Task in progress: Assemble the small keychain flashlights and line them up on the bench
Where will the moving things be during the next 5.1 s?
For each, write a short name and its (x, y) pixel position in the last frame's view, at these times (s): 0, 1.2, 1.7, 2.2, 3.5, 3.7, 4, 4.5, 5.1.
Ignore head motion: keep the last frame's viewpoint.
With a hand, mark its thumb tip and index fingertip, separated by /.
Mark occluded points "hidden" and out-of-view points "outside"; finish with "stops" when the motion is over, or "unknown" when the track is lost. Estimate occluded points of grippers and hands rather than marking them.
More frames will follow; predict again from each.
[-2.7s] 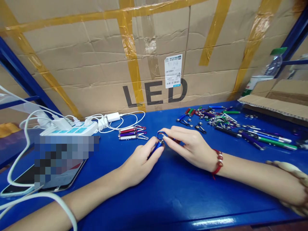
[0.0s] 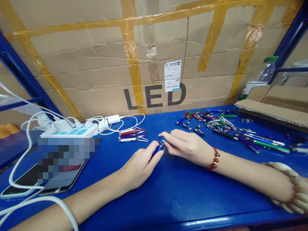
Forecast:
blue keychain flashlight: (158, 149) (151, 145) (151, 146) (152, 146) (157, 149) (158, 148) (159, 150) (161, 153) (157, 147)
left hand: (163, 152)/(162, 156) (157, 144)/(157, 150) (157, 145)/(159, 149) (158, 147)/(161, 149) (161, 149)/(170, 149) (160, 149)/(169, 149) (160, 152)/(169, 151) (160, 154)/(166, 157) (159, 149)/(165, 148)
right hand: (166, 142)/(160, 136) (171, 165)/(164, 153) (163, 152)/(162, 150) (162, 143)/(166, 143) (166, 152)/(160, 148) (169, 148)/(161, 147) (169, 147)/(165, 152) (165, 151)/(168, 158) (162, 148)/(162, 146)

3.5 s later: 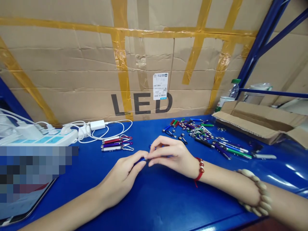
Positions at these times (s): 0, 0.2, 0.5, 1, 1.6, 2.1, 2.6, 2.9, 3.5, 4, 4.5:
blue keychain flashlight: (141, 159) (142, 159) (142, 161) (144, 164) (141, 158) (131, 147) (133, 158) (131, 157) (135, 160) (141, 162) (136, 158)
blue carabiner clip with end cap: (151, 147) (151, 147) (151, 147) (151, 147) (151, 147) (153, 146) (143, 159) (145, 163) (144, 156) (142, 153) (144, 155)
left hand: (145, 160)/(154, 159) (144, 159)/(154, 159) (144, 162)/(153, 161) (144, 165)/(151, 168) (144, 159)/(150, 157) (135, 147)/(135, 158) (143, 157)/(137, 164) (141, 156)/(135, 164) (145, 160)/(139, 166) (146, 163)/(150, 156) (139, 158)/(141, 156)
right hand: (150, 163)/(144, 159) (153, 159)/(145, 158) (153, 157)/(150, 163) (149, 162)/(152, 168) (146, 158)/(147, 156) (156, 148)/(152, 147) (142, 159)/(138, 161) (143, 165)/(136, 161) (147, 157)/(144, 159) (149, 155)/(139, 152) (148, 158)/(140, 149)

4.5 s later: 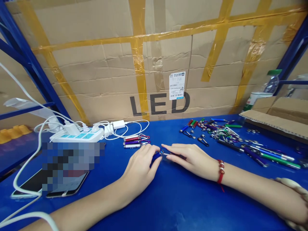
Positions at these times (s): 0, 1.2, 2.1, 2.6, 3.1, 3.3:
blue keychain flashlight: (156, 156) (132, 151) stops
blue carabiner clip with end cap: (165, 153) (150, 147) stops
blue flashlight body: hidden hidden (168, 140) (164, 161) (163, 164) (163, 164)
left hand: (159, 156)/(160, 154) (164, 165)/(165, 169) (158, 160)/(159, 155) (164, 163)/(156, 171) (162, 165)/(155, 172) (161, 164)/(155, 171)
right hand: (168, 156)/(159, 148) (178, 140)/(180, 126) (175, 145)/(169, 145) (169, 162)/(161, 155) (172, 156)/(167, 152) (176, 148)/(169, 149)

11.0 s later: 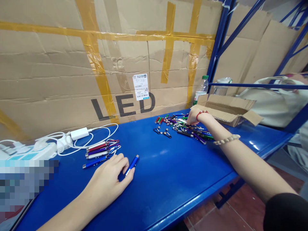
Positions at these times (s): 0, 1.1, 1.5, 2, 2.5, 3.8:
right hand: (190, 124)/(190, 123) (187, 115)/(189, 113) (192, 125)/(193, 123) (196, 126)/(196, 124) (191, 125)/(192, 122) unknown

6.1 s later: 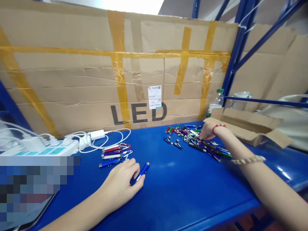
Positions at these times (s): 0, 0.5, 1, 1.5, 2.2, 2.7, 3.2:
blue flashlight body: (142, 172) (141, 173) (140, 170) (142, 170) (143, 170) (141, 155) (141, 155)
left hand: (142, 173)/(135, 181) (142, 177)/(133, 182) (141, 174)/(133, 181) (140, 171)/(135, 178) (144, 171)/(136, 179) (140, 159)/(135, 169) (138, 159)/(136, 161)

